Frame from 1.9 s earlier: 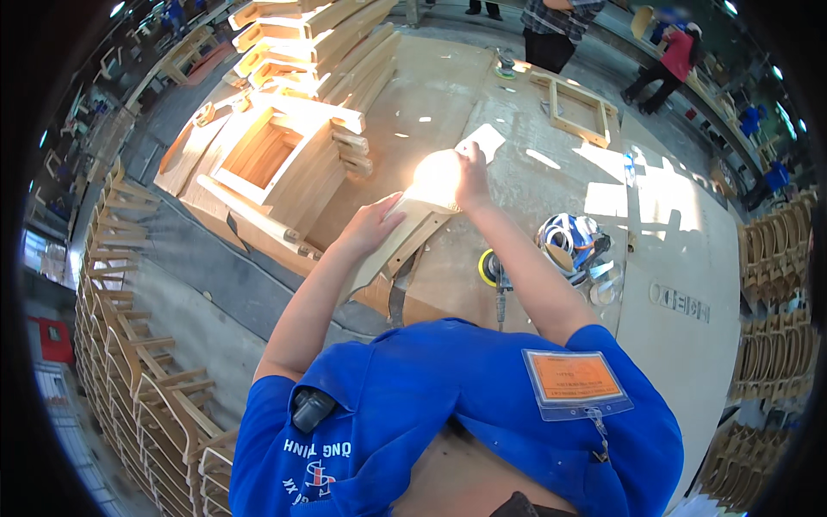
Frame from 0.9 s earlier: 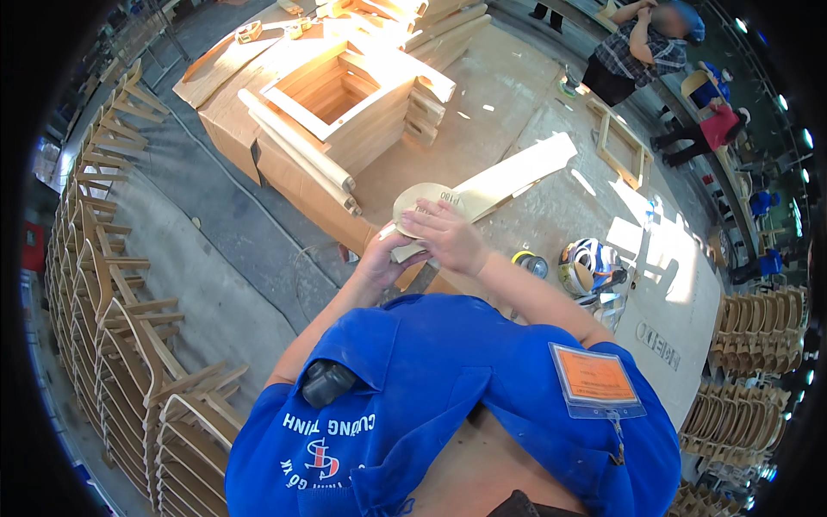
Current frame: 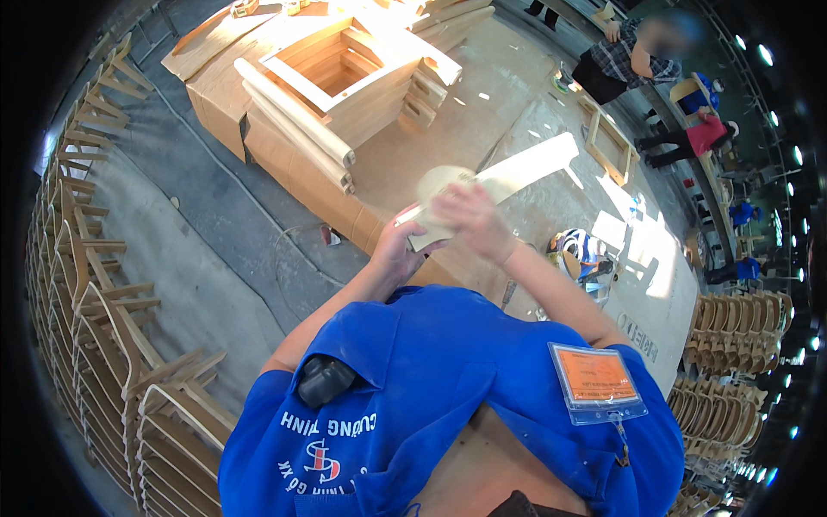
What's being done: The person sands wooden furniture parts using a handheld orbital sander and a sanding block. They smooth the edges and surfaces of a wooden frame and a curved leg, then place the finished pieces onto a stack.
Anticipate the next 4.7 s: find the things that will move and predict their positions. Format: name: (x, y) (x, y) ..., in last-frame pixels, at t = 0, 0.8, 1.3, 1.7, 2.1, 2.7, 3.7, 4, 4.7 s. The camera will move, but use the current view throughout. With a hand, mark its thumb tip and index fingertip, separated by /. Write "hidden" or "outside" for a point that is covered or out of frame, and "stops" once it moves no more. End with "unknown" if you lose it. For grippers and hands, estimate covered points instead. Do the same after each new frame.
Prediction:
wooden frame with wide curved rail: (494, 185) (484, 187) (499, 174) (475, 193) (519, 175) (512, 177) (481, 203) (516, 182) (487, 178)
round sandpaper disc: (447, 193) (428, 200) (467, 181) (508, 163) (479, 179) (468, 189) (505, 173) (476, 184) (535, 154)
left hand: (421, 231)/(429, 202) (378, 197)/(429, 197) (387, 195)/(429, 194) (410, 204)/(429, 197) (422, 225)/(431, 202) (422, 222)/(432, 204) (418, 227)/(427, 209) (412, 227)/(420, 209) (391, 210)/(396, 195)
right hand: (466, 217)/(449, 206) (453, 224)/(432, 208) (452, 221)/(438, 199) (488, 190)/(481, 174) (472, 198)/(462, 190) (478, 205)/(467, 194) (500, 199)/(492, 190) (478, 204)/(471, 193) (523, 169)/(524, 154)

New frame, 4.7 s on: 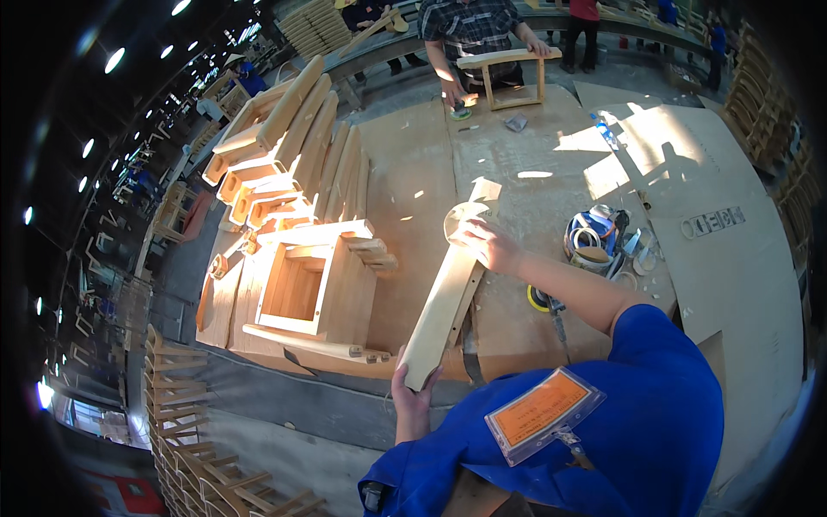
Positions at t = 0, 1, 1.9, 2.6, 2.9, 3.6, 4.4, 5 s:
wooden frame with wide curved rail: (452, 278) (445, 275) (448, 270) (441, 286) (447, 278) (437, 262) (439, 288) (432, 297)
round sandpaper disc: (467, 222) (471, 183) (472, 177) (452, 240) (475, 177) (418, 303) (449, 246) (431, 274)
left hand: (403, 367)/(405, 346) (393, 361)/(403, 339) (395, 361)/(405, 340) (397, 360)/(404, 338) (397, 360)/(405, 338) (383, 351)/(393, 332) (378, 347)/(402, 328) (380, 342)/(404, 320)
right hand: (470, 242)/(460, 232) (477, 197)/(473, 176) (476, 198)/(466, 186) (464, 242)/(454, 228) (480, 191)/(475, 182) (437, 312)/(419, 300) (458, 277)/(440, 268) (438, 305)/(421, 298)

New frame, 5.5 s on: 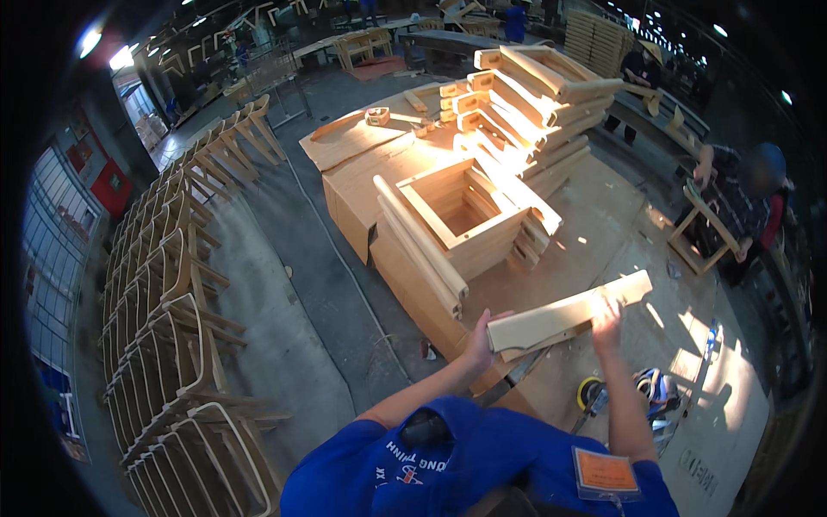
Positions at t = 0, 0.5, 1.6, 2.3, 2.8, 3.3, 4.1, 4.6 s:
wooden frame with wide curved rail: (565, 314) (556, 309) (566, 310) (549, 322) (548, 325) (559, 326) (568, 322) (579, 310)
round sandpaper disc: (602, 306) (593, 299) (514, 341) (574, 312) (582, 305) (601, 307) (623, 301) (627, 289)
left hand: (486, 311)/(513, 312) (479, 304)/(505, 304) (482, 312)/(503, 313) (486, 315)/(508, 316) (476, 313)/(504, 316) (466, 317)/(501, 321) (496, 328)/(501, 322) (523, 347)/(523, 307)
right hand: (583, 313)/(579, 301) (569, 313)/(566, 301) (517, 361)/(504, 345) (545, 337)/(536, 319) (565, 319)/(559, 306) (581, 319)/(578, 311) (607, 317)/(606, 304) (616, 301)/(614, 290)

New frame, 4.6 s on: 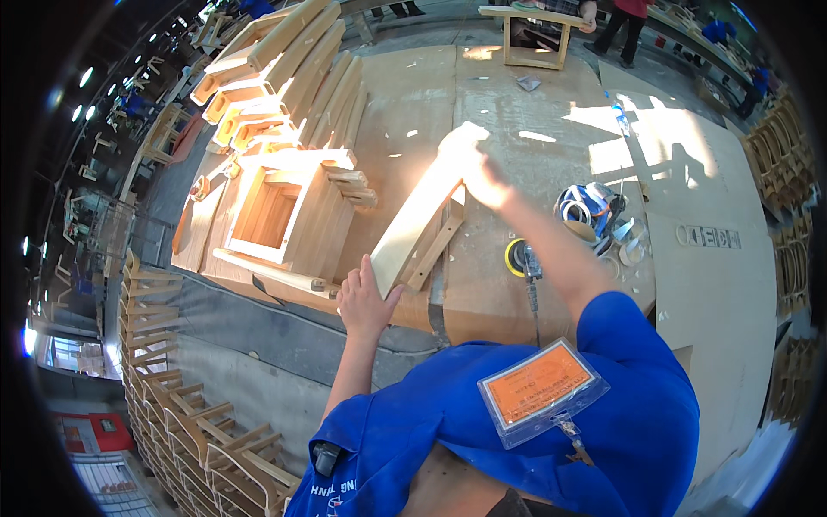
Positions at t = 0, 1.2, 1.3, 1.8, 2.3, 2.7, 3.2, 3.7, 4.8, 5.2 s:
wooden frame with wide curved rail: (420, 213) (501, 288) (498, 284) (485, 245) (474, 261) (473, 269) (473, 269) (473, 269) (466, 265) (466, 268)
round sandpaper disc: (461, 149) (601, 229) (599, 230) (574, 214) (550, 205) (446, 291) (435, 307) (439, 310) (475, 302) (464, 308)
left hand: (396, 288)/(364, 258) (440, 349)/(422, 344) (437, 347)/(419, 343) (437, 317)/(417, 315) (422, 350)/(411, 327) (417, 358)/(407, 350) (388, 312)/(383, 305) (395, 287)/(389, 280) (399, 238)/(391, 235) (397, 239)/(385, 231)
right hand: (460, 168)/(451, 160) (617, 227)/(612, 227) (615, 226)/(610, 225) (591, 207)/(585, 203) (556, 204)/(552, 193) (455, 307)/(442, 303) (452, 323)/(435, 322) (458, 323)/(441, 320) (484, 312)/(461, 305) (470, 325)/(448, 316)

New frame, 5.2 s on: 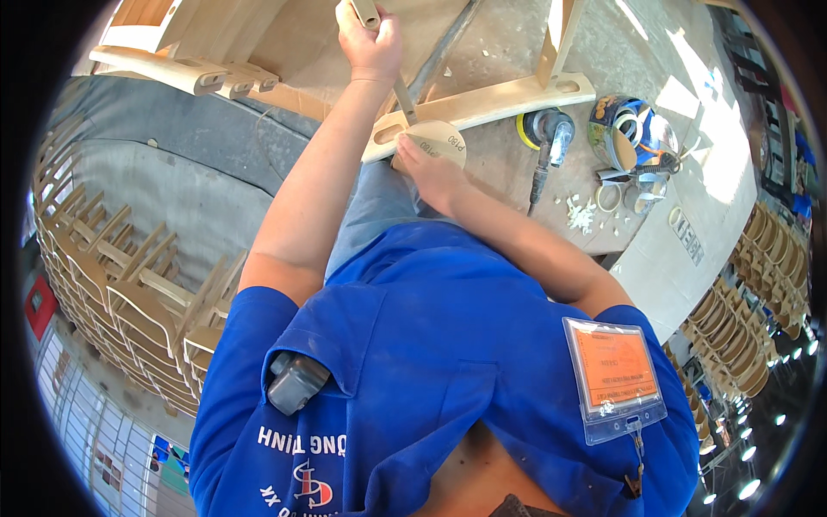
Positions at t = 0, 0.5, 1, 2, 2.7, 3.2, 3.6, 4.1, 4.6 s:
wooden frame with wide curved rail: (476, 107) (479, 107) (491, 105) (489, 84) (583, 32) (523, 20) outside outside outside
round sandpaper disc: (434, 146) (432, 145) (511, 123) (541, 155) (624, 156) (629, 126) (612, 133) (623, 129) (631, 128)
left hand: (383, 18)/outside (379, 20)/(367, 1) (367, 19)/(351, 2) (444, 114)/(442, 82) (428, 44)/(436, 15) (472, 25)/outside outside outside outside
right hand: (434, 172)/(408, 146) (423, 172)/(400, 151) (486, 141)/(474, 119) (546, 147)/(549, 141) (627, 170)/(627, 160) (640, 134)/(650, 124) (625, 129)/(632, 123) (640, 135)/(647, 130) (633, 139)/(639, 128)

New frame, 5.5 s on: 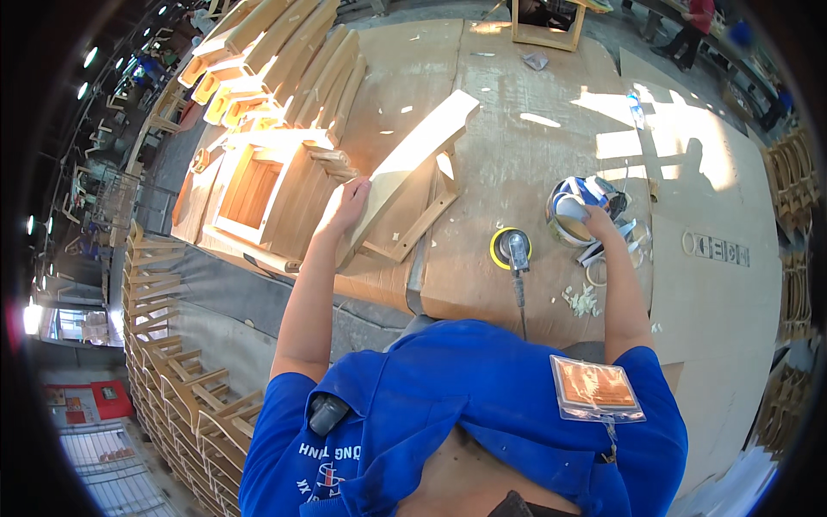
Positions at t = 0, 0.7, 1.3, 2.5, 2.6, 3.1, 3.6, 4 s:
wooden frame with wide curved rail: (398, 168) (402, 182) (432, 210) (474, 173) (475, 165) (465, 146) (491, 138) (408, 193)
left hand: (369, 184)/(367, 179) (381, 201)/(383, 185) (411, 228)/(413, 197) (416, 264)/(403, 223) (416, 266)/(400, 227) (460, 260)/(432, 229) (439, 225)/(413, 182) (326, 152)/(311, 129)
right hand: (582, 220)/(583, 208) (582, 230)/(583, 219) (510, 218)/(512, 195) (439, 232)/(439, 205) (436, 237)/(433, 210) (483, 188)/(455, 184) (519, 133)/(477, 153) (433, 210)/(426, 197)

